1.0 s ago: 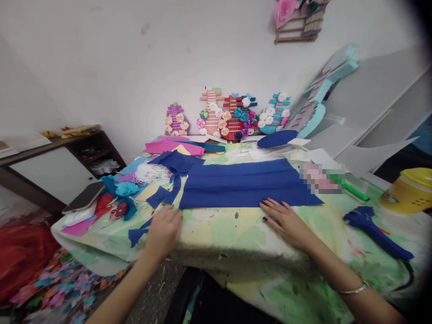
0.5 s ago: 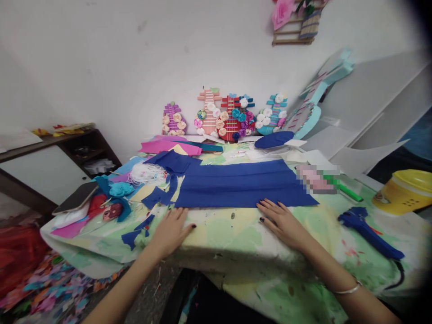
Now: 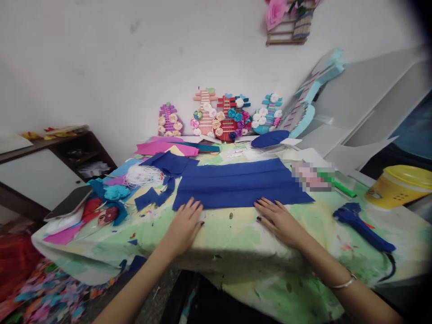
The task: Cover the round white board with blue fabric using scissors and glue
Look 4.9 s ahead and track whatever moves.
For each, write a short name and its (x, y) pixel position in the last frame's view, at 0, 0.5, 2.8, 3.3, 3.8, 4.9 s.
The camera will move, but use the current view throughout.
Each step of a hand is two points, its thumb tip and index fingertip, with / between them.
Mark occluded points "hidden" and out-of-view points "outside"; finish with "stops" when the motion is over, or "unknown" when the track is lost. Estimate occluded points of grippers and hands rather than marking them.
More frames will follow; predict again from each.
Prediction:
blue hot glue gun: (360, 225) (360, 225) (358, 220) (412, 238) (429, 237) (429, 237)
left hand: (199, 221)/(201, 207) (212, 226)/(207, 208) unknown
right hand: (260, 218)/(254, 205) (261, 215)/(259, 204) (360, 229)/(369, 232) (416, 251)/(418, 238) (339, 218)/(333, 207) (304, 218)/(308, 202)

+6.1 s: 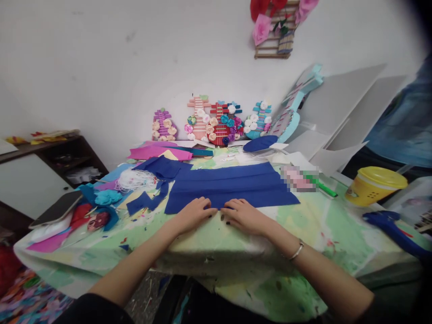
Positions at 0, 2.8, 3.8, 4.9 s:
right hand: (228, 221)/(220, 212) (303, 211)/(298, 207) (261, 217)/(255, 212) unknown

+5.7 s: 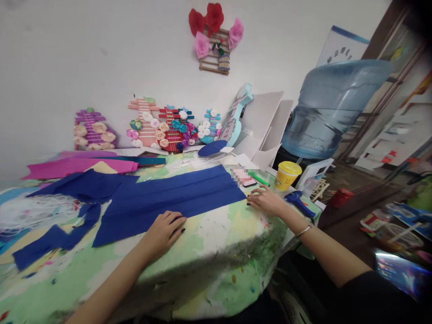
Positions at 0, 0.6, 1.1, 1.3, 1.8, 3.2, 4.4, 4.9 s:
left hand: (182, 227)/(186, 221) (188, 230)/(194, 216) (174, 234)/(181, 223) (163, 239)/(171, 224) (128, 253)/(140, 232) (104, 254)/(109, 240) (157, 243)/(164, 228) (140, 252)/(148, 232)
right hand: (249, 202)/(249, 203) (200, 224)/(194, 218) (215, 217)/(211, 215) (221, 215)/(216, 212) (227, 216)/(220, 210) (225, 216)/(218, 211) (187, 236)/(186, 228) (216, 225)/(213, 217)

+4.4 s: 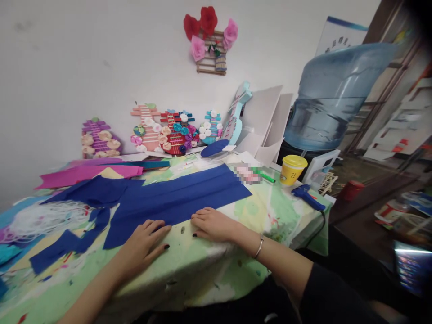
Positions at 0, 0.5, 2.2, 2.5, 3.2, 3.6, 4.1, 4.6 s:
green-handled scissors: (263, 176) (263, 176) (263, 176) (263, 176) (257, 172) (252, 167) (236, 181) (238, 182)
left hand: (166, 243)/(172, 229) (150, 254)/(156, 234) unknown
right hand: (195, 235)/(193, 227) (223, 222)/(220, 216) (247, 198)/(252, 202) (246, 181)/(245, 185) (265, 178)/(262, 176) (261, 175)/(255, 169) (249, 188)/(241, 181) (233, 179)/(230, 176)

